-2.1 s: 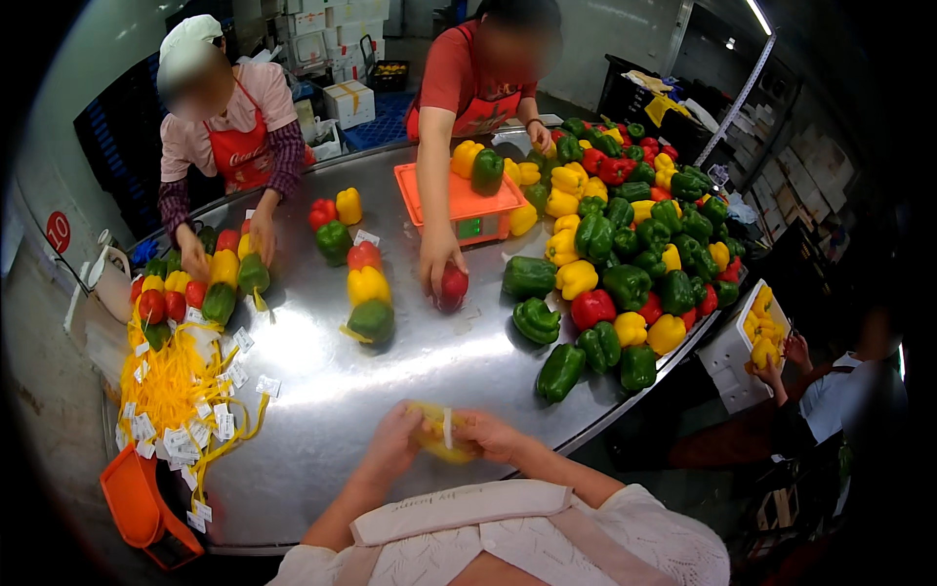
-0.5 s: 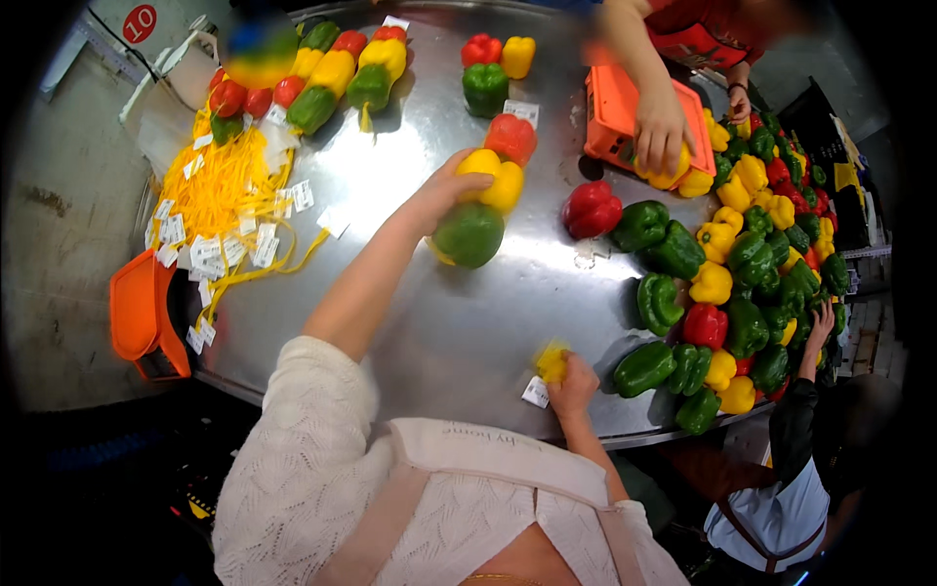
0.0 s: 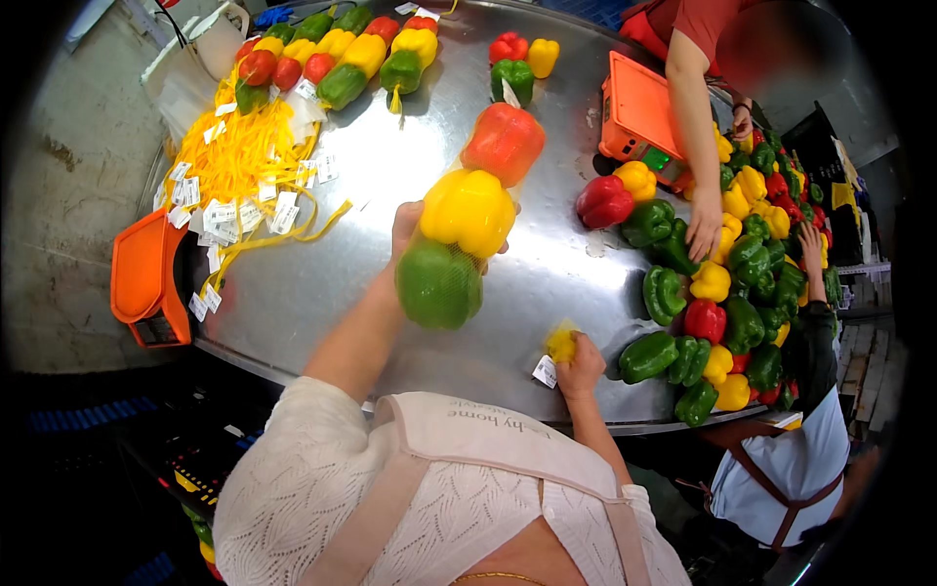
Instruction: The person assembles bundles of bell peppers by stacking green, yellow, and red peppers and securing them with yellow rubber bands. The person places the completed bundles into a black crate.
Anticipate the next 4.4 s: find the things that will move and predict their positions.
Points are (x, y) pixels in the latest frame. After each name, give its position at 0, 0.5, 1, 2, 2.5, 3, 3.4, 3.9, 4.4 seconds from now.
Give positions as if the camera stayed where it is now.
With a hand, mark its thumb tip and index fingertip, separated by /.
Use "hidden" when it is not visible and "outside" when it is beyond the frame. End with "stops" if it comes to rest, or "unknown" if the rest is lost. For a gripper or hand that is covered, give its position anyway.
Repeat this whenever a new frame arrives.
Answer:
yellow mesh bag with white label: (561, 344) (563, 338) (563, 337) (563, 340) (566, 349) (564, 359) (561, 358) (556, 334) (560, 298)
netted bundle of red, yellow and green peppers: (468, 212) (472, 255) (459, 264) (458, 260) (366, 163) (351, 155) stops
netted bundle of red, yellow and green peppers: (413, 48) (413, 48) (413, 48) (413, 48) (413, 48) (421, 50) (436, 32) (361, 5) hidden
left hand: (428, 193)/(496, 182) (479, 255)/(477, 213) (453, 314)/(447, 231) (477, 287)/(472, 220) (383, 179)/(377, 128) (439, 56)/(399, 35) (444, 34)/(425, 17) (287, 34)/outside unknown
right hand: (567, 348)/(570, 335) (569, 343)/(572, 330) (570, 342)/(573, 329) (568, 345)/(573, 333) (567, 357)/(575, 342) (562, 368)/(575, 361) (559, 362)/(570, 355) (560, 342)/(567, 329) (564, 322)/(560, 311)

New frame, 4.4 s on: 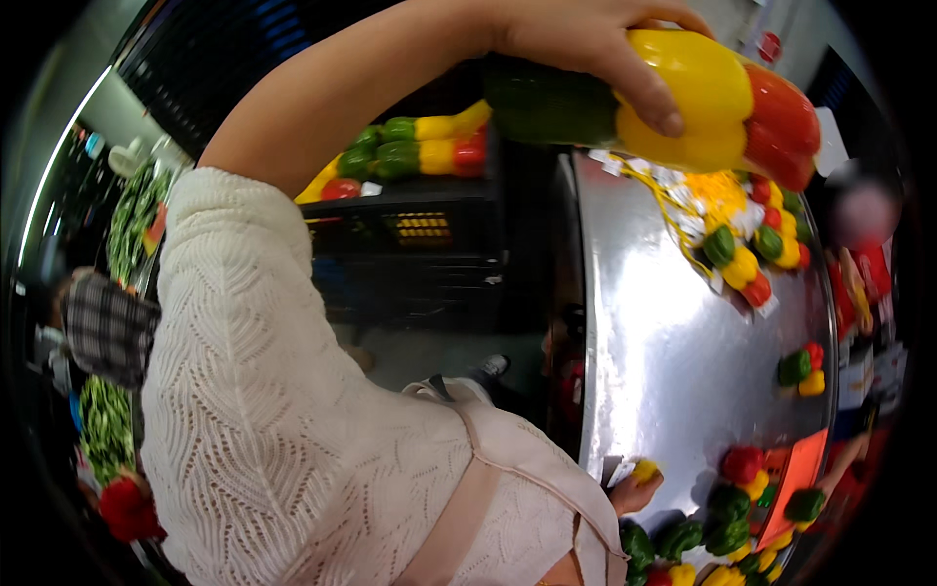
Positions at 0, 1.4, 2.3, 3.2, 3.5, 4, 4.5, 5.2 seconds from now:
yellow mesh bag with white label: (643, 470) (601, 472) (564, 445) (642, 482) (744, 410) stops
netted bundle of red, yellow and green peppers: (681, 100) (435, 195) (408, 141) hidden hidden hidden hidden hidden
white translucent foam sheet: (743, 219) (743, 219) (743, 219) (743, 219) (743, 219) (736, 221) (769, 153) (796, 216)
left hand: (697, 134)/(712, 56) (428, 214)/(448, 170) (412, 115)/(443, 86) (704, 231)/(714, 223) (737, 222)/(739, 216) (740, 228)/(737, 225) (783, 106)/(781, 111) (892, 274)/(881, 260)
right hand: (643, 475)/(651, 468) (593, 466)/(592, 462) (562, 435)/(576, 426) (644, 489)/(653, 482) (628, 502)/(659, 499) (545, 506)/(559, 513) (561, 489)/(577, 494) (743, 377)/(798, 380)

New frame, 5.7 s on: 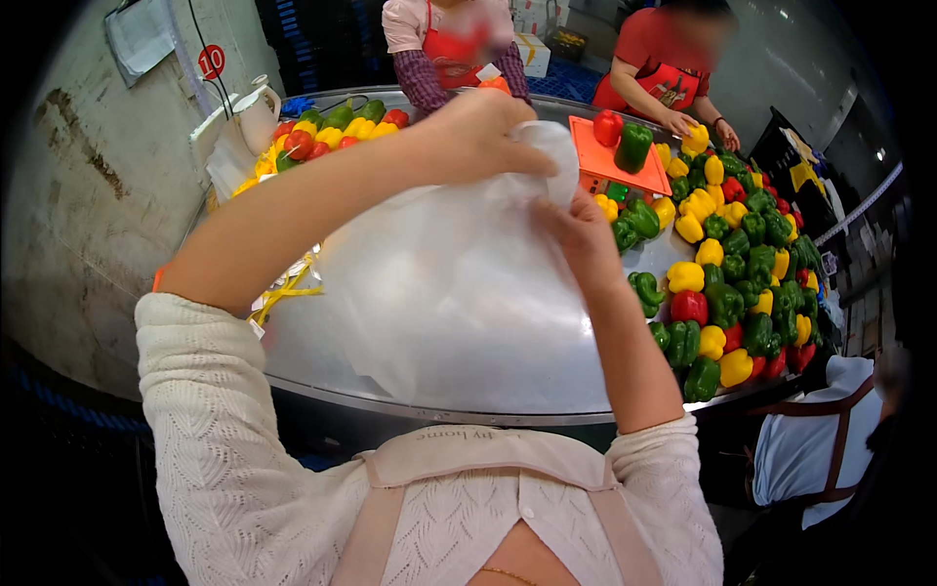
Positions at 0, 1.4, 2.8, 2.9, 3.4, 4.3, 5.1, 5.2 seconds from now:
white translucent foam sheet: (454, 278) (534, 142) outside outside outside (240, 575) stops
left hand: (541, 171)/(521, 154) (334, 65)/(338, 65) outside outside outside outside (502, 422)/(491, 398) (515, 450)/(508, 436)
right hand: (539, 201)/(528, 185) (761, 176)/(756, 157) (231, 470)/(231, 465) (261, 481)/(261, 473) (284, 544)/(267, 515) (221, 530)/(168, 519) (557, 459)/(550, 433) (565, 445)/(562, 423)

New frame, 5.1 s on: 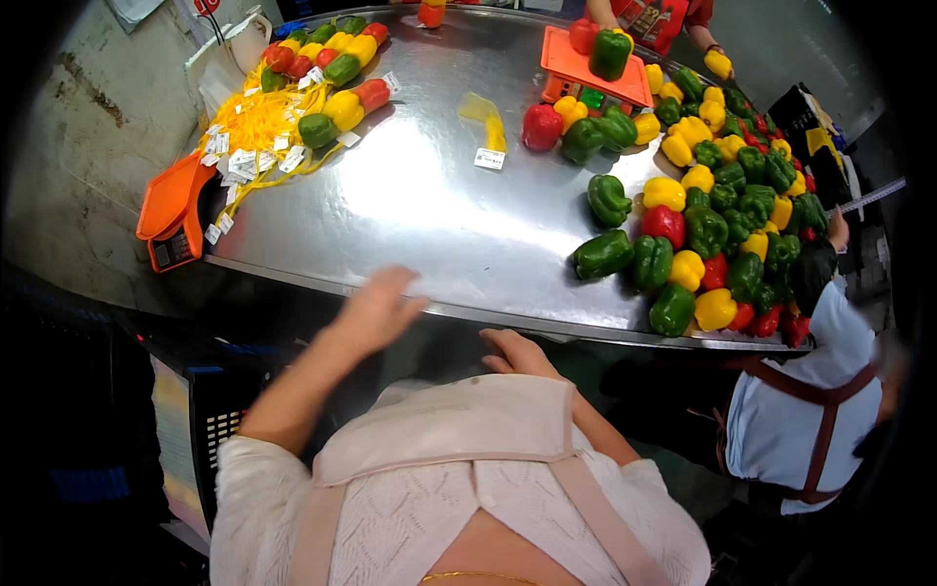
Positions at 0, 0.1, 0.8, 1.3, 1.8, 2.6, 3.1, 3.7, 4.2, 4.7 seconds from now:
yellow mesh bag with white label: (489, 126) (489, 126) (490, 127) (487, 159) (488, 227) (503, 266) (504, 270) (502, 268) (486, 223) (510, 232)
netted bundle of red, yellow and green peppers: (344, 110) (344, 110) (344, 110) (344, 110) (344, 110) (346, 114) (343, 85) (324, 74) stops
left hand: (421, 304)/(413, 277) (445, 346)/(441, 331) (429, 215)/(429, 213) (474, 126)/(473, 118) (439, 157)/(432, 145) (363, 128)/(363, 93) (358, 98)/(357, 62) (384, 29)/(384, 18) (482, 208)/(486, 208) (506, 211)/(515, 206)
right hand: (489, 364)/(485, 333) (502, 351)/(501, 325) (500, 127)/(504, 112) (484, 139)/(484, 135) (493, 184)/(499, 182) (508, 227)/(511, 223) (510, 229)/(514, 227) (512, 237)/(513, 229) (501, 200)/(503, 205) (557, 194)/(559, 202)

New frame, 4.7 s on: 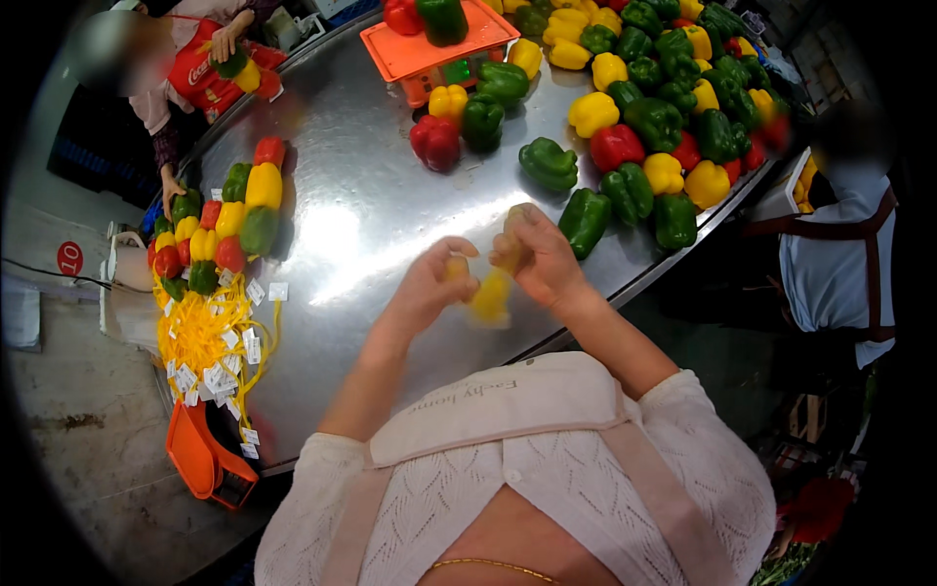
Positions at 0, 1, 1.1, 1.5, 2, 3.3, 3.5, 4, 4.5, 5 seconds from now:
yellow mesh bag with white label: (490, 290) (532, 169) (526, 159) (514, 156) (511, 163) (486, 314) (490, 317) (519, 315) (495, 320) (483, 330)
red bell pepper: (435, 142) (435, 142) (435, 142) (435, 142) (435, 146) (410, 323) (414, 332) (399, 329) stops
yellow bell pepper: (448, 104) (448, 104) (448, 104) (448, 104) (446, 108) (401, 265) stops
green bell pepper: (482, 123) (482, 123) (482, 123) (482, 123) (478, 124) (446, 284) stops
left hand: (472, 275)/(476, 262) (413, 189)/(405, 185) (407, 155)/(393, 145) (442, 94)/(435, 96) (446, 110)/(437, 100) (402, 279)/(390, 250) (405, 287)/(387, 259) (503, 332)/(498, 280) (493, 351)/(499, 332) (462, 345)/(472, 333)
right hand: (507, 222)/(515, 227) (522, 155)/(524, 118) (516, 144)/(515, 100) (503, 143)/(496, 98) (503, 149)/(495, 105) (485, 294)/(448, 249) (488, 294)/(446, 251) (504, 287)/(499, 273) (474, 289)/(464, 285) (503, 276)/(485, 269)

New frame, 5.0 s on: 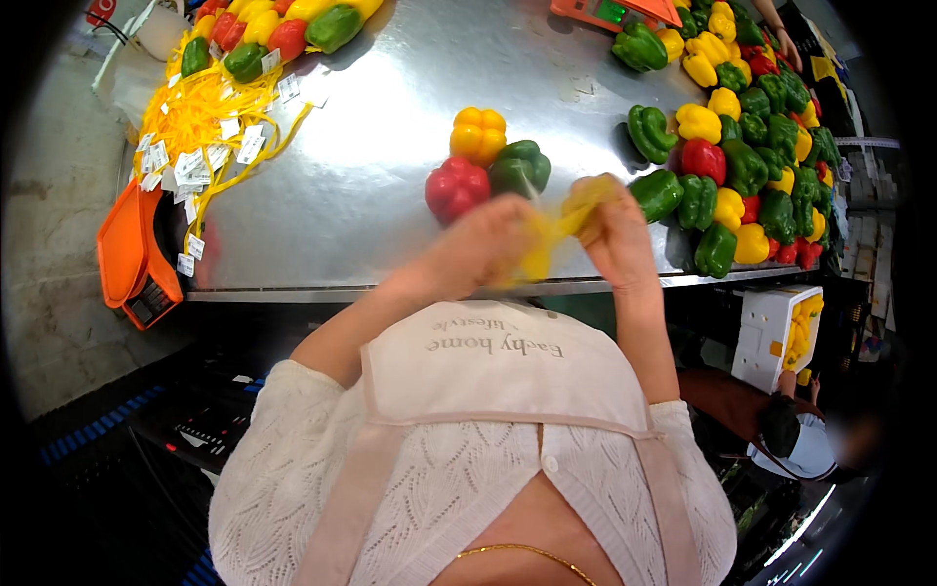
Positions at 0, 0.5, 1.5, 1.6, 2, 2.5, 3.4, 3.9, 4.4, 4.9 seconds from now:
yellow mesh bag with white label: (553, 230) (525, 210) (525, 224) (514, 223) (469, 240) (460, 201) (433, 212) (432, 211) (438, 214) (492, 119)
red bell pepper: (457, 190) (457, 190) (457, 190) (457, 190) (457, 190) (461, 197) (434, 210) (436, 208) (440, 206) (492, 103)
left hand: (534, 232)/(543, 227) (488, 188)/(505, 187) (508, 237)/(513, 234) (496, 221)/(503, 226) (448, 223)/(456, 219) (437, 176)/(442, 176) (412, 178)/(420, 189) (408, 201)/(419, 188) (403, 189)/(416, 190) (454, 76)/(464, 88)
right hand: (596, 192)/(582, 175) (550, 225)/(539, 217) (568, 185)/(545, 176) (576, 193)/(549, 189) (505, 222)/(504, 228) (484, 201)/(490, 205) (470, 193)/(465, 204) (472, 198)/(467, 203) (469, 189)/(463, 191) (521, 95)/(513, 103)

